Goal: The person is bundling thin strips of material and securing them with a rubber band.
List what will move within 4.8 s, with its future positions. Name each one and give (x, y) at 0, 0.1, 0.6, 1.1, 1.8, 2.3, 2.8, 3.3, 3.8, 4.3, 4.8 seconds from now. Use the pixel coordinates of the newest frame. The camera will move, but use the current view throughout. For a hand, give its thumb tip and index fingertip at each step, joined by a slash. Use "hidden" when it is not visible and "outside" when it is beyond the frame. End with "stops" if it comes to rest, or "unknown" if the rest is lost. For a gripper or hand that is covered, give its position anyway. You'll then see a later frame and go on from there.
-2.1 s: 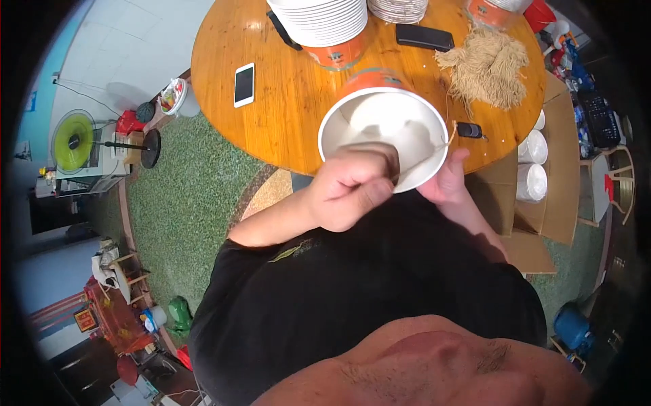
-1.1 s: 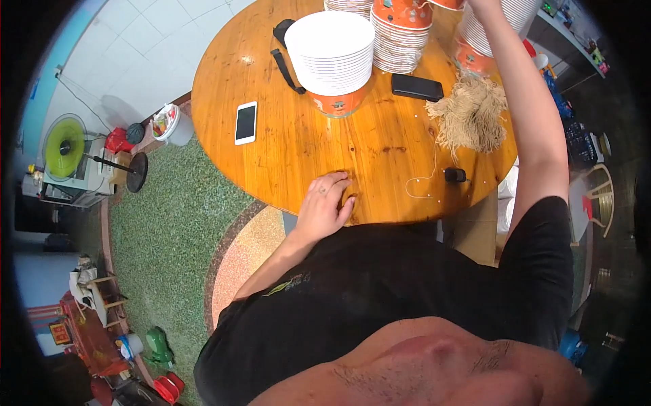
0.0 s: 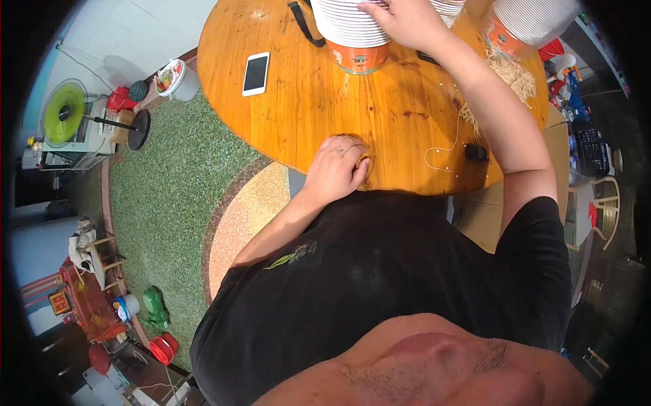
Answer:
orange and white paper bucket: hidden hidden hidden hidden (418, 106) (373, 95) (374, 99) (366, 113) stops
strand of tan twine: (444, 150) (444, 150) (444, 150) (444, 150) (444, 150) (444, 150) (435, 154) (423, 150) (413, 164) (407, 173) (397, 160)
left hand: (366, 160)/(363, 151) (366, 160)/(363, 152) (367, 162)/(363, 153) (370, 158)/(369, 141) (358, 61)/(356, 54) (375, 141)/(374, 131) (371, 137)/(375, 122) (409, 186)/(405, 142) (380, 180)/(380, 181) (386, 175)/(385, 174) (383, 173)/(385, 165)
right hand: (363, 8)/(370, 5) (357, 3)/outside outside outside (434, 136)/(437, 132) (447, 120)/(447, 109) (441, 149)/(443, 145) (428, 150)/(428, 149) (434, 155)/(433, 151) (386, 182)/(387, 162) (398, 162)/(397, 158)

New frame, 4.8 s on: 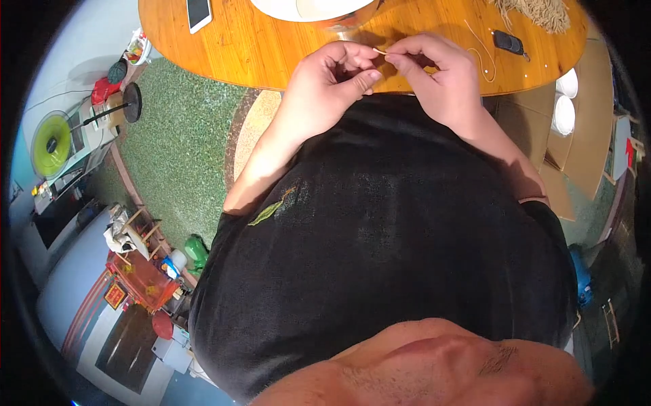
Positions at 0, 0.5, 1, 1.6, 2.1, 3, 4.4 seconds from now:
orange and white paper bucket: (315, 8) (315, 8) (315, 8) (365, 5) (364, 6) (364, 16) (386, 15)
strand of tan twine: (382, 53) (385, 59) (396, 30) (402, 18) (401, 15) (419, 21) (400, 41)
left hand: (376, 72)/(378, 61) (376, 61)/(380, 60) (364, 49)/(363, 39) (383, 20)/outside (390, 18)/outside (372, 9)/(378, 7) (383, 0)/(382, 3)
right hand: (395, 56)/(393, 50) (390, 62)/(390, 54) (400, 40)/(401, 35) (391, 18)/(394, 24) (392, 15)/(392, 21) (388, 15)/(390, 22) (399, 49)/(395, 46)

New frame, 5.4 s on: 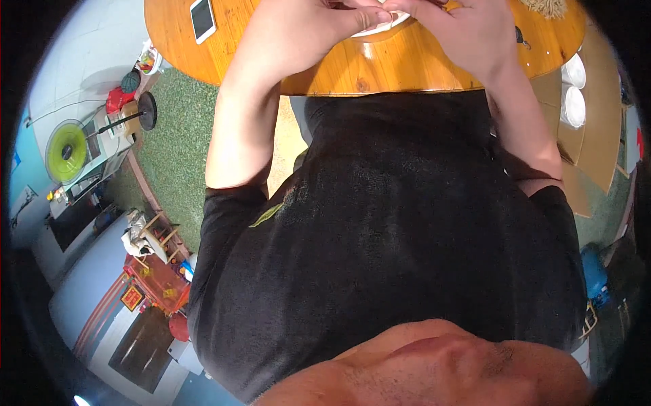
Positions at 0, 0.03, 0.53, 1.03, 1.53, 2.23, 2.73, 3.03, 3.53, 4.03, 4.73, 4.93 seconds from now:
orange and white paper bucket: (381, 27) (381, 28) (379, 25) (371, 27) (345, 25) (282, 13) (282, 9) (384, 15) (289, 20) (298, 15) (398, 14) (393, 35)
strand of tan twine: (391, 22) (390, 23) (398, 10) (421, 32) (395, 15) (395, 19) (389, 20) (382, 21) (373, 32) (389, 23) (405, 21) (405, 20)
left hand: (382, 10)/outside (382, 11)/outside (384, 11)/outside (381, 12)/outside (385, 22)/(384, 8) (396, 27)/(391, 17) (385, 25)/(382, 17) (374, 28)/(369, 22) (379, 50)/(380, 43) (404, 55)/(407, 49) (403, 23)/(408, 24) (399, 18)/(402, 17)
right hand: outside outside (418, 9)/outside (398, 24)/(409, 12) (408, 13)/(407, 19) (404, 20)/(397, 22) (406, 26)/(412, 14) (414, 16)/(424, 15) (420, 1)/outside (403, 10)/(408, 5) (405, 36)/(418, 26) (406, 33)/(416, 25)

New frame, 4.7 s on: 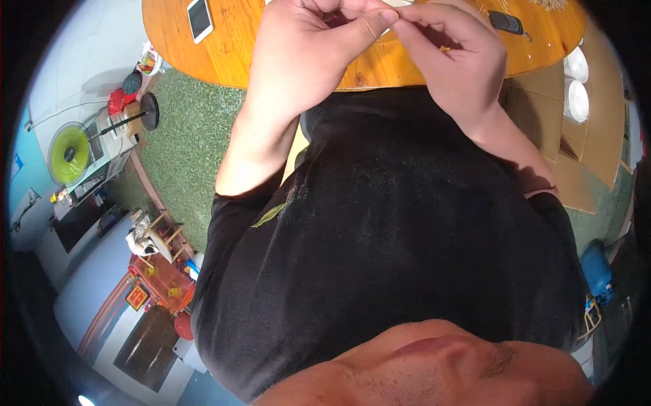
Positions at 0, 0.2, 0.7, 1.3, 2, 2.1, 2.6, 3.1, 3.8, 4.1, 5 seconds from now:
orange and white paper bucket: (392, 5) (388, 27) (373, 47) (391, 21) (395, 36) (397, 41) (410, 39) (424, 43) (417, 43) (417, 40) (295, 22)
strand of tan twine: (399, 12) (399, 11) (389, 30) (414, 4) (412, 20) (414, 26) (433, 24) (432, 38) (413, 53) (415, 54) (425, 49)
left hand: (397, 14)/(402, 14) (393, 10)/(397, 8) (373, 3)/outside outside (420, 3)/outside (424, 5)/outside (420, 38)/(415, 18) (430, 36)/(425, 21) (413, 27)/(406, 26) (413, 25)/(407, 28) (417, 28)/(408, 24)
right hand: (400, 27)/(412, 16) (401, 24)/(410, 16) (411, 41)/(407, 35) outside (421, 24)/(419, 23) (421, 25)/(419, 23) (455, 29)/(454, 35) (447, 21)/(441, 27) (440, 12)/(436, 12) (443, 9)/(439, 8) (442, 19)/(442, 8)

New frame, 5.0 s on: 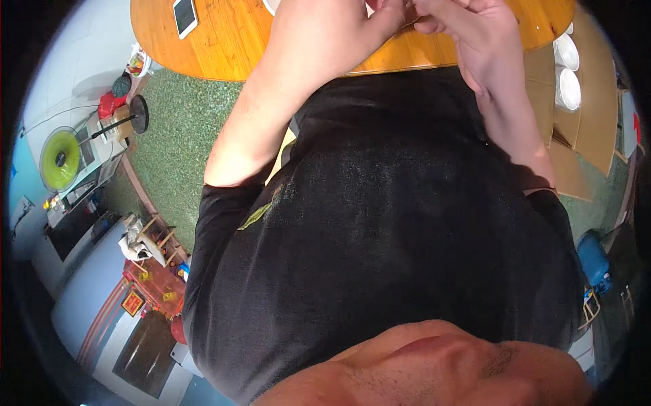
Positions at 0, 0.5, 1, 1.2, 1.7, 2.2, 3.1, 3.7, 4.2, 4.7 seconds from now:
orange and white paper bucket: (271, 5) (265, 4) (371, 32) (378, 21) (386, 18) (386, 16) (387, 17) (387, 16) (390, 13) outside
left hand: (395, 4)/outside outside/(384, 0) (397, 4)/(398, 2) outside outside outside outside outside stops
right hand: outside (428, 4)/outside (424, 11)/outside (428, 11)/outside (431, 1)/outside (423, 3)/outside (422, 4)/outside outside outside outside

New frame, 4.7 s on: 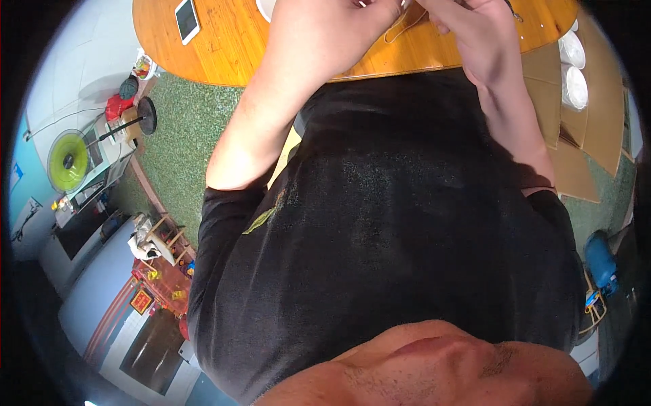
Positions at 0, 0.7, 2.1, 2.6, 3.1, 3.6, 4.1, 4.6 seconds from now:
orange and white paper bucket: (264, 8) (266, 15) (266, 14) (271, 15) (269, 15) (273, 3) outside (278, 3)
strand of tan twine: (401, 31) (400, 31) (401, 28) (401, 30) (400, 32) (401, 35) (418, 17) (413, 24)
left hand: outside/(392, 2) outside/(386, 1) (397, 2)/outside outside outside outside (409, 0)/outside outside

